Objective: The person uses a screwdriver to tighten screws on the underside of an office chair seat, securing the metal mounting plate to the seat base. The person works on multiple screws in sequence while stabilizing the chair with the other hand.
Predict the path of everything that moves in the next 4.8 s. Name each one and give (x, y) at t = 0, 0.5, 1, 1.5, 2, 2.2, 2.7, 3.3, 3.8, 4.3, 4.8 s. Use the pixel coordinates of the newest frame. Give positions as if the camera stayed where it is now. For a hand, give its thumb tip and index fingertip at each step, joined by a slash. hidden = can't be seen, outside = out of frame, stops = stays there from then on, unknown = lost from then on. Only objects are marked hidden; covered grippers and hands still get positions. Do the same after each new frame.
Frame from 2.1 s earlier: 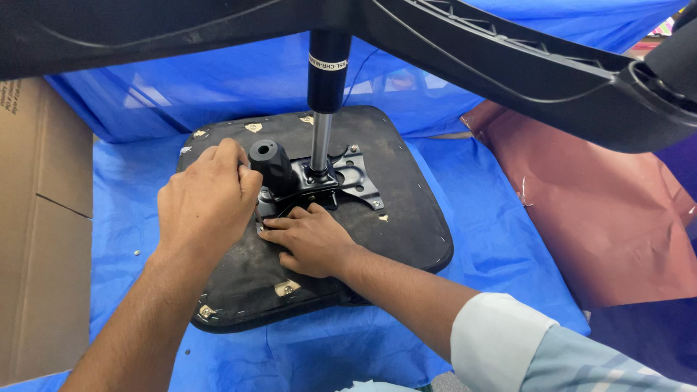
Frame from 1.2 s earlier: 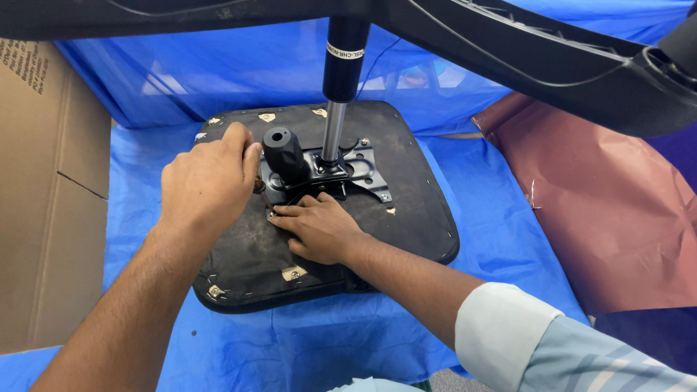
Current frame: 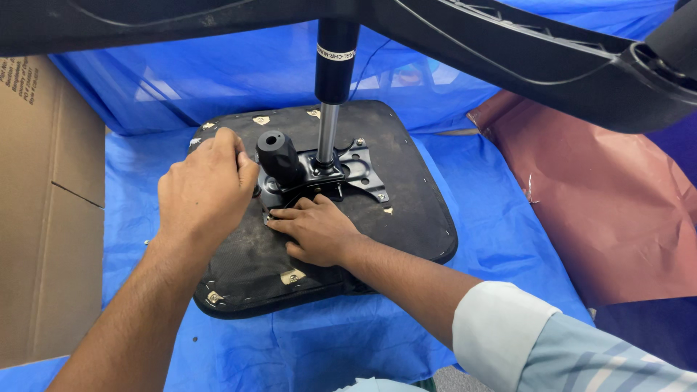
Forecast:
left hand: (247, 151)/(235, 150) (251, 151)/(238, 149) (249, 154)/(232, 162) (253, 150)/(236, 159) (239, 151)/(222, 163) (238, 157)/(224, 162) (241, 158)/(226, 167) (246, 152)/(230, 159) (249, 155)/(242, 156) stops

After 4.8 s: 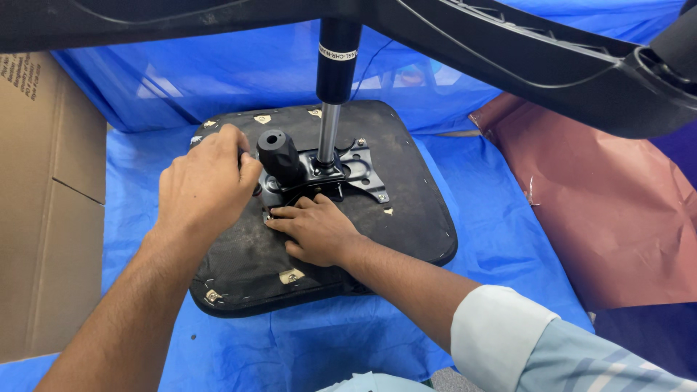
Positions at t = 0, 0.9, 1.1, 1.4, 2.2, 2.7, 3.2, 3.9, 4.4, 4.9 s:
left hand: (246, 156)/(239, 151) (247, 156)/(237, 158) (242, 151)/(227, 161) (236, 154)/(226, 156) (240, 155)/(220, 163) (240, 156)/(221, 167) (241, 151)/(224, 157) (240, 160)/(228, 161) stops
right hand: (291, 244)/(269, 220) (285, 241)/(279, 233) (286, 242)/(294, 242) (284, 241)/(292, 240) (280, 251)/(264, 222) stops

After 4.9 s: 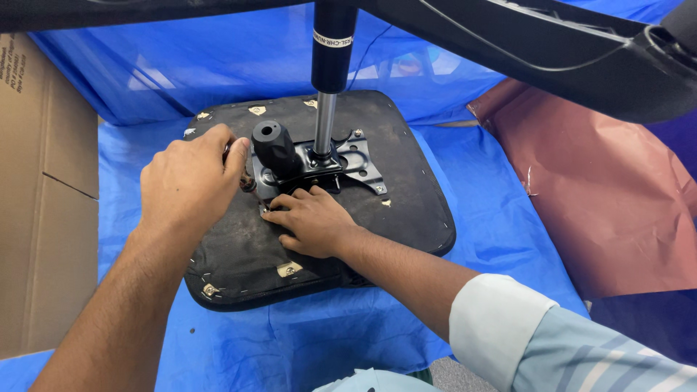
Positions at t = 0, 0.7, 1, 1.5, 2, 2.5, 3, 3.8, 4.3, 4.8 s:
left hand: (241, 144)/(223, 156) (237, 143)/(232, 147) (240, 141)/(227, 149) (231, 144)/(223, 151) (235, 144)/(222, 153) (237, 146)/(227, 149) (241, 141)/(225, 148) (236, 138)/(225, 143) (245, 136)/(234, 141) (240, 137)/(229, 145)

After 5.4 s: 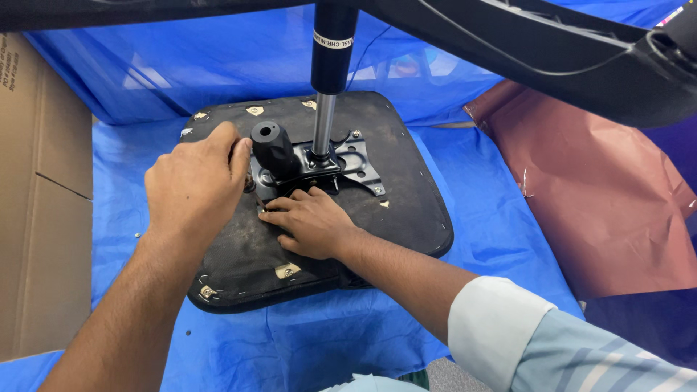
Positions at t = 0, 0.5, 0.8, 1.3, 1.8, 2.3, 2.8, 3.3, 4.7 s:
screwdriver with dark brown handle and silver cap: (249, 184) (254, 185) (260, 195) (257, 185) (251, 180) (244, 173) (235, 161) (249, 167) (246, 174)
left hand: (242, 146)/(226, 160) (255, 139)/(237, 155) (248, 144)/(239, 147) (259, 135)/(239, 151) (262, 145)/(262, 139) (230, 141)/(246, 126) (257, 145)/(241, 142) (245, 136)/(259, 132) (237, 136)/(244, 136)

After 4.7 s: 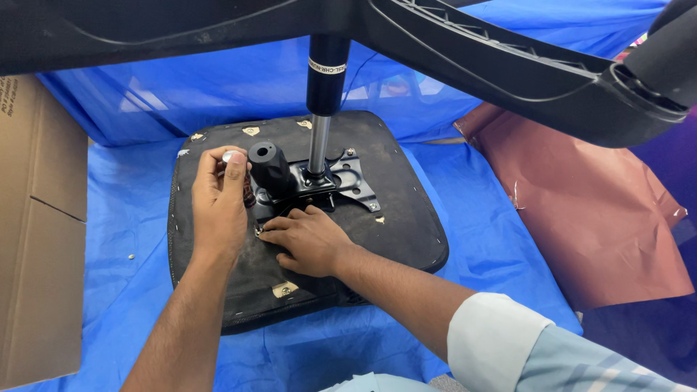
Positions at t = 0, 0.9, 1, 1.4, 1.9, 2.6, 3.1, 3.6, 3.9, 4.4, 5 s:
left hand: (238, 154)/(244, 154) (256, 170)/(245, 165) (245, 171)/(247, 155) (265, 170)/(262, 167) (253, 158)/(266, 155) (267, 161)/(271, 154) (238, 158)/(250, 145) (234, 167)/(248, 153) (261, 163)/(252, 161) (253, 160)/(260, 161) (258, 160)/(263, 156)

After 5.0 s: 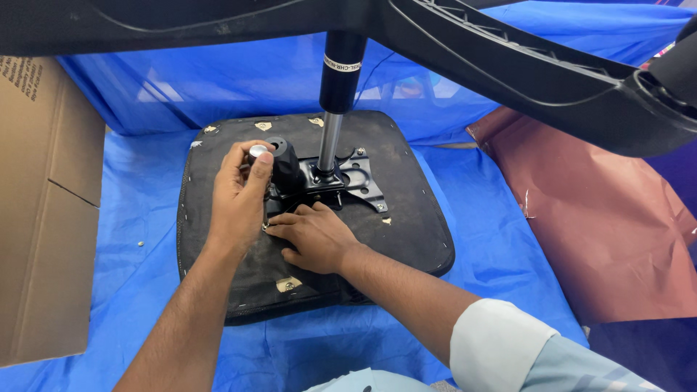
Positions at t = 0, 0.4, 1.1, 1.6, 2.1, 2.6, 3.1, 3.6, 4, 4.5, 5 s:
screwdriver with dark brown handle and silver cap: (260, 174) (251, 178) (251, 183) (245, 173) (247, 176) (246, 177) (257, 175) (260, 185) (250, 179) (262, 181) (260, 177)
left hand: (266, 154)/(271, 150) (278, 164)/(260, 156) (243, 156)/(255, 141) (264, 156)/(253, 144) (268, 155)/(258, 156) (269, 159)/(245, 155) (268, 157)/(269, 156) (256, 160)/(266, 150) (273, 161)/(254, 158) (286, 168)/(270, 164) (272, 158)/(272, 150)

